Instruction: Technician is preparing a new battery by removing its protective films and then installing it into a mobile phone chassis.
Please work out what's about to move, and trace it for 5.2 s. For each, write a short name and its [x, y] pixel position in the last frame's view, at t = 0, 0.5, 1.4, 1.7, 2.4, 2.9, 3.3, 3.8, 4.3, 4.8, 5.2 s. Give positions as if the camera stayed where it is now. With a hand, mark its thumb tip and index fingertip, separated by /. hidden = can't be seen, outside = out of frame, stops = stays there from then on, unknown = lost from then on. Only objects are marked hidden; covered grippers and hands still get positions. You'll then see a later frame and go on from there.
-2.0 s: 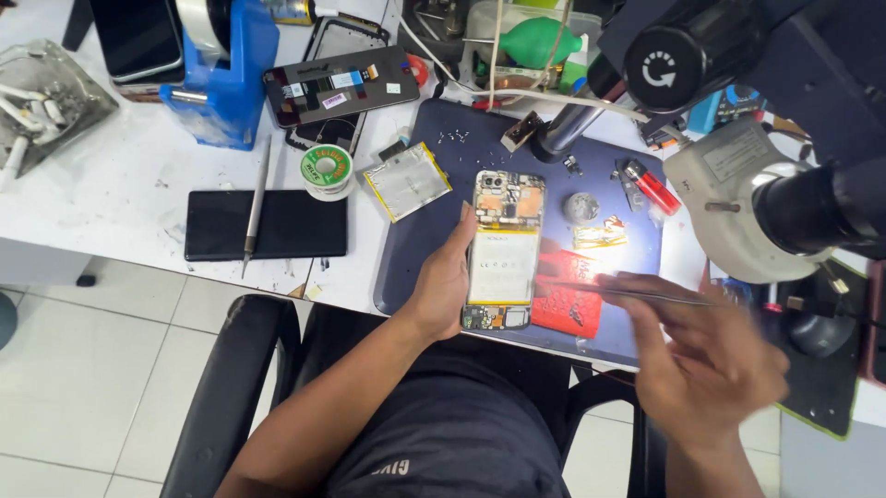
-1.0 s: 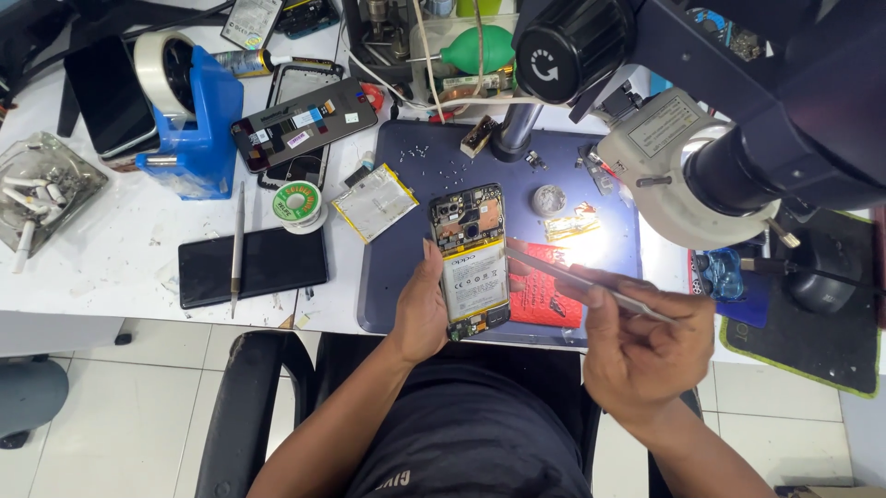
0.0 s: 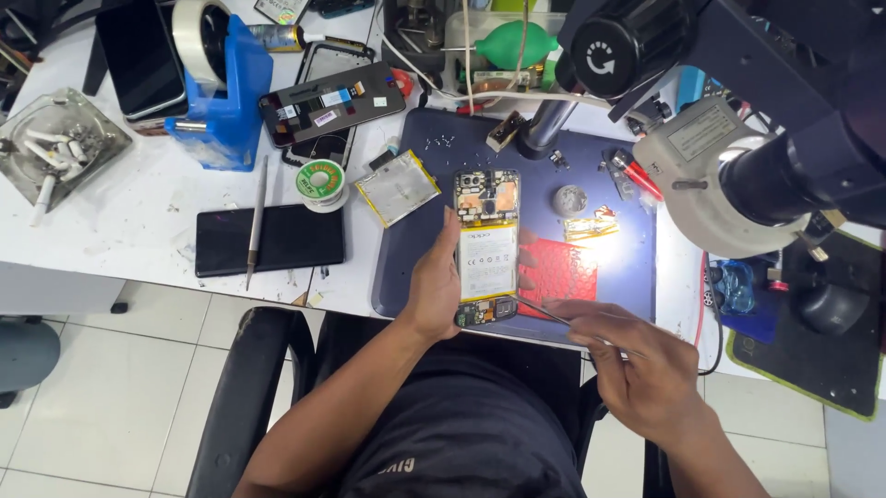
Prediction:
opened phone chassis: [486, 249] [474, 235] [469, 234] [482, 238] [481, 244] [471, 228] [482, 214] [328, 127] [378, 190] [355, 120] [359, 107]
metal tweezers: [570, 325] [539, 361] [528, 359] [580, 324] [541, 369] hidden hidden hidden hidden hidden hidden
yellow-edged OPPO battery: [487, 261] [477, 245] [470, 239] [484, 248] [491, 255] [491, 248] [522, 258] [561, 250] [554, 246] [521, 263] [518, 279]
left hand: [450, 206]/[530, 233] [435, 198]/[516, 221] [429, 192]/[496, 196] [444, 195]/[524, 230] [445, 200]/[523, 229] [502, 244]/[487, 219] [510, 242]/[492, 217] [321, 116]/[284, 81] [403, 182]/[393, 128] [359, 103]/[334, 63] [420, 205]/[390, 162]
right hand: [592, 327]/[575, 322] [548, 368]/[540, 340] [530, 368]/[530, 382] [596, 321]/[570, 319] [525, 345]/[531, 347] [651, 231]/[667, 238] [564, 255]/[563, 260] [563, 263]/[570, 229] [573, 265]/[587, 239] [536, 286]/[543, 241] [516, 316]/[537, 252]

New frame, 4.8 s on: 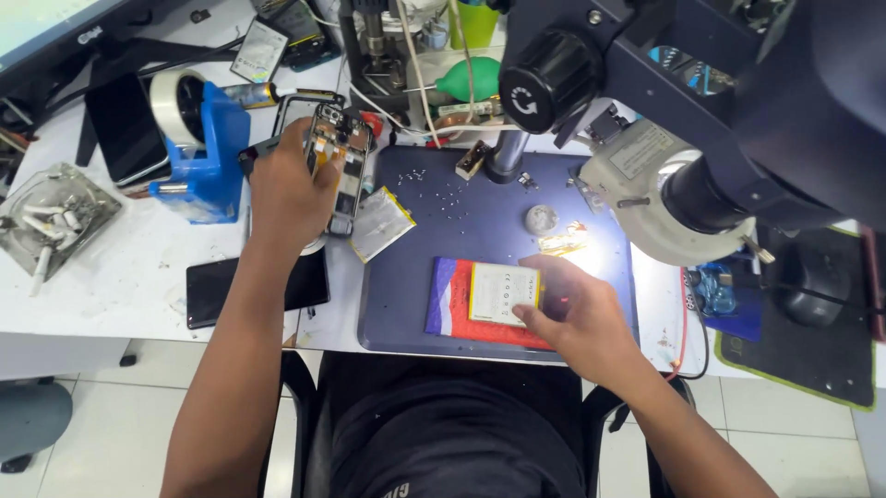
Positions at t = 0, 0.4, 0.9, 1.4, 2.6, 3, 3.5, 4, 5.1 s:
opened phone chassis: [336, 169] [340, 156] stops
yellow-edged OPPO battery: [504, 293] [503, 309] [502, 307] [525, 308] [526, 331] [531, 322] [543, 323] [534, 315] [538, 316]
battery with green sticker: [379, 224] [391, 220] [405, 226] [477, 284] [478, 303] [473, 302] [465, 305] [456, 304] [454, 302]
left hand: [339, 153]/[313, 120] [404, 244]/[371, 206] [399, 231]/[393, 224] [485, 305]/[485, 262] [517, 323]/[507, 300] [492, 305]/[480, 274] [468, 316]/[475, 252] [468, 340]/[466, 263] [361, 168]/[365, 122]
right hand: [520, 315]/[524, 270] [504, 346]/[519, 281] [510, 344]/[521, 280] [532, 304]/[529, 289] [521, 307]/[521, 303] [535, 304]/[539, 297] [540, 303]/[566, 295] [524, 366]/[531, 282] [525, 360]/[532, 281]

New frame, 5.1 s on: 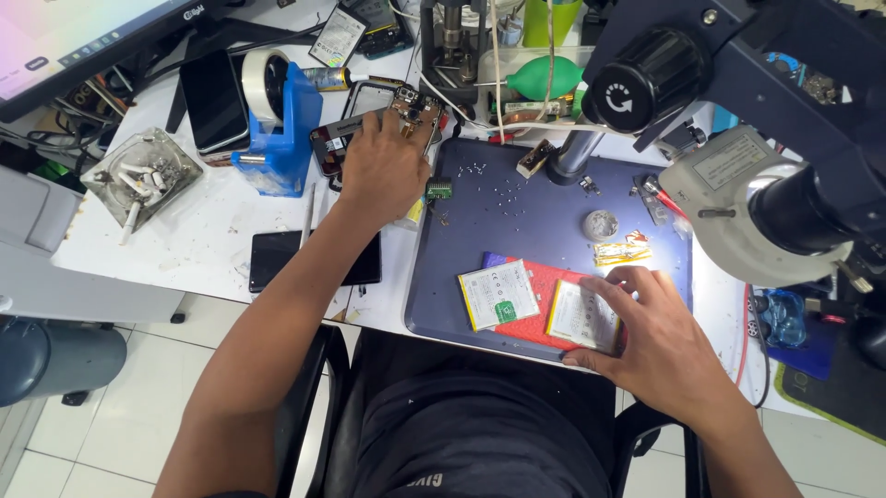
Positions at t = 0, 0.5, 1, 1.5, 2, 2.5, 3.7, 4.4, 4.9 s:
yellow-edged OPPO battery: [583, 315] [580, 315] [586, 280] [540, 266] [539, 265] [581, 257] [541, 307] [540, 311] [546, 323]
battery with green sticker: [498, 293] [499, 296] [526, 323] [525, 319] [527, 317] [532, 324] [375, 242] stops
left hand: [417, 155]/[426, 109] [517, 333]/[513, 267] [529, 356]/[537, 329] [523, 345]/[543, 321] [527, 347]/[542, 323] [531, 349]/[537, 324] [519, 300]/[516, 252] [556, 301]/[560, 287] [550, 303]/[559, 294]
right hand: [566, 359]/[580, 280] [571, 356]/[586, 293] [566, 314]/[592, 261] [544, 267]/[555, 242] [538, 266]/[552, 241] [577, 258]/[593, 230] [575, 322]/[561, 263] [586, 306]/[573, 286] [584, 299]/[573, 295]

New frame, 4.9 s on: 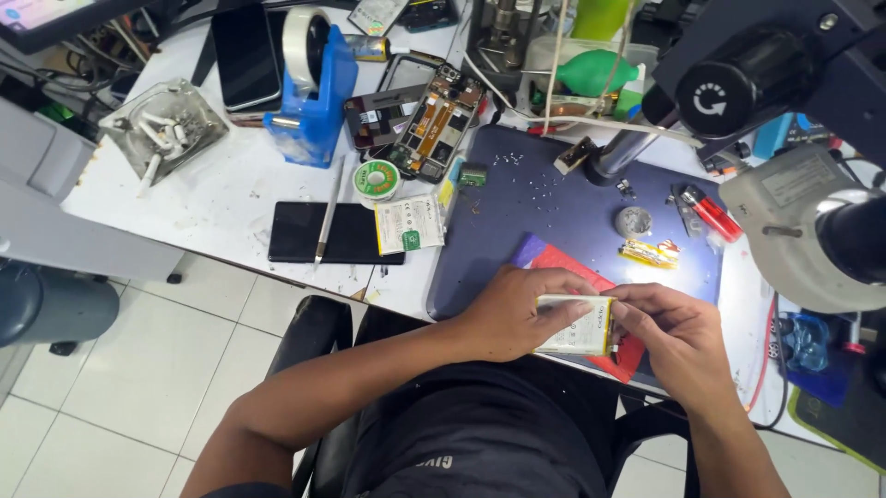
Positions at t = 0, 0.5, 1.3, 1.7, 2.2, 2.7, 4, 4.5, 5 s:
yellow-edged OPPO battery: [574, 324] [589, 315] [617, 305] [579, 324] [544, 326] [548, 328] [551, 325] [548, 327] [548, 336]
battery with green sticker: [410, 224] [410, 224] [526, 248] stops
left hand: [586, 304]/[592, 296] [509, 242]/[508, 205] [535, 284]/[534, 261] [593, 322]/[594, 292] [573, 322]/[576, 298] [569, 323]/[575, 303] [573, 320]/[576, 298] [571, 320]/[574, 299] [563, 338]/[574, 312]
right hand: [614, 303]/[603, 299] [617, 309]/[614, 284] [656, 301]/[642, 278] [623, 324]/[610, 298] [605, 323]/[592, 312] [597, 317]/[589, 313] [599, 317]/[594, 315] [591, 317]/[590, 317] [626, 300]/[620, 304]

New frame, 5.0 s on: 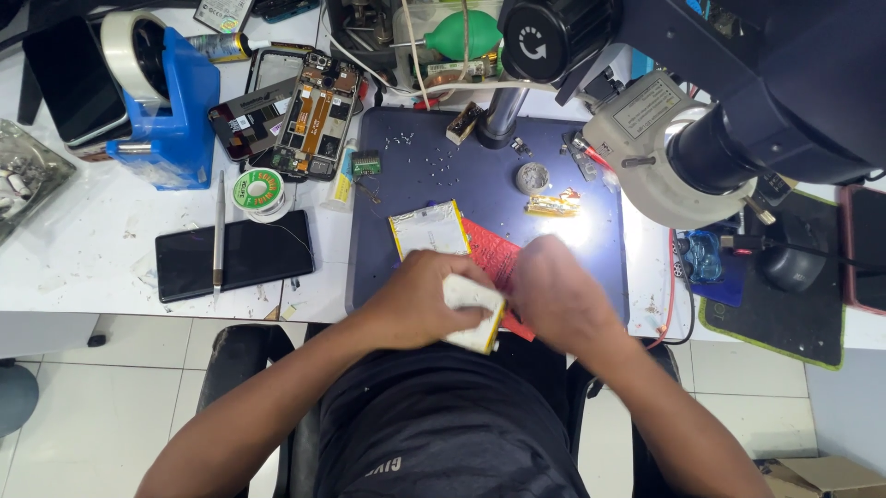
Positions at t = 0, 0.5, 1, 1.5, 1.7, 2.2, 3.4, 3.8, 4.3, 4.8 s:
yellow-edged OPPO battery: [471, 313] [469, 310] [472, 323] [494, 310] [484, 298] [476, 279] [472, 285] [468, 294] [465, 295] [472, 284]
left hand: [483, 311]/[491, 283] [486, 308]/[494, 281] [486, 322]/[494, 306] [494, 304]/[493, 281] [482, 294]/[475, 274] [475, 268]/[473, 254] [477, 275]/[472, 275] [474, 280]/[473, 277] [474, 279]/[473, 278] [479, 287]/[467, 267]
right hand: [534, 260]/[531, 265] [506, 283]/[501, 292] [503, 288]/[502, 295] [564, 247]/[555, 253] [620, 267]/[615, 270] [653, 316]/[638, 296] [515, 271]/[512, 275] [512, 275]/[508, 287] [517, 280]/[505, 292] [513, 269]/[514, 268]

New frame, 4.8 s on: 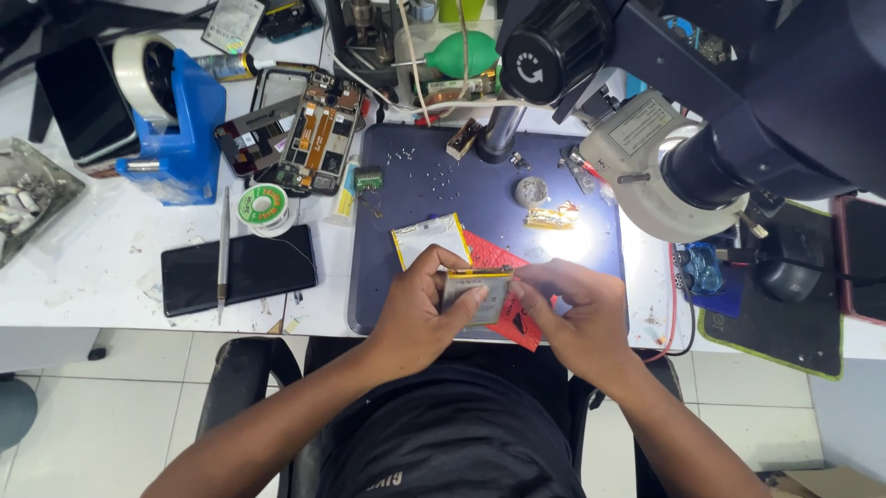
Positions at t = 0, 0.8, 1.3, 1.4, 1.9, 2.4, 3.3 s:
yellow-edged OPPO battery: [475, 296] [490, 305] [488, 296] [488, 293] [481, 314] [467, 323] [472, 342]
clear protective film: hidden hidden hidden hidden [486, 313] [480, 322] [537, 364]
left hand: [481, 299]/[470, 279] [496, 308]/[505, 273] [496, 302]/[499, 268] [497, 298]/[501, 264] [485, 303]/[487, 268] [464, 282]/[486, 288] [479, 343]/[506, 343]
right hand: [515, 281]/[515, 280] [522, 271]/[510, 274] [529, 264]/[519, 265] [530, 261]/[516, 267] [528, 290]/[518, 301] [518, 301]/[511, 315] [602, 353]/[599, 375]

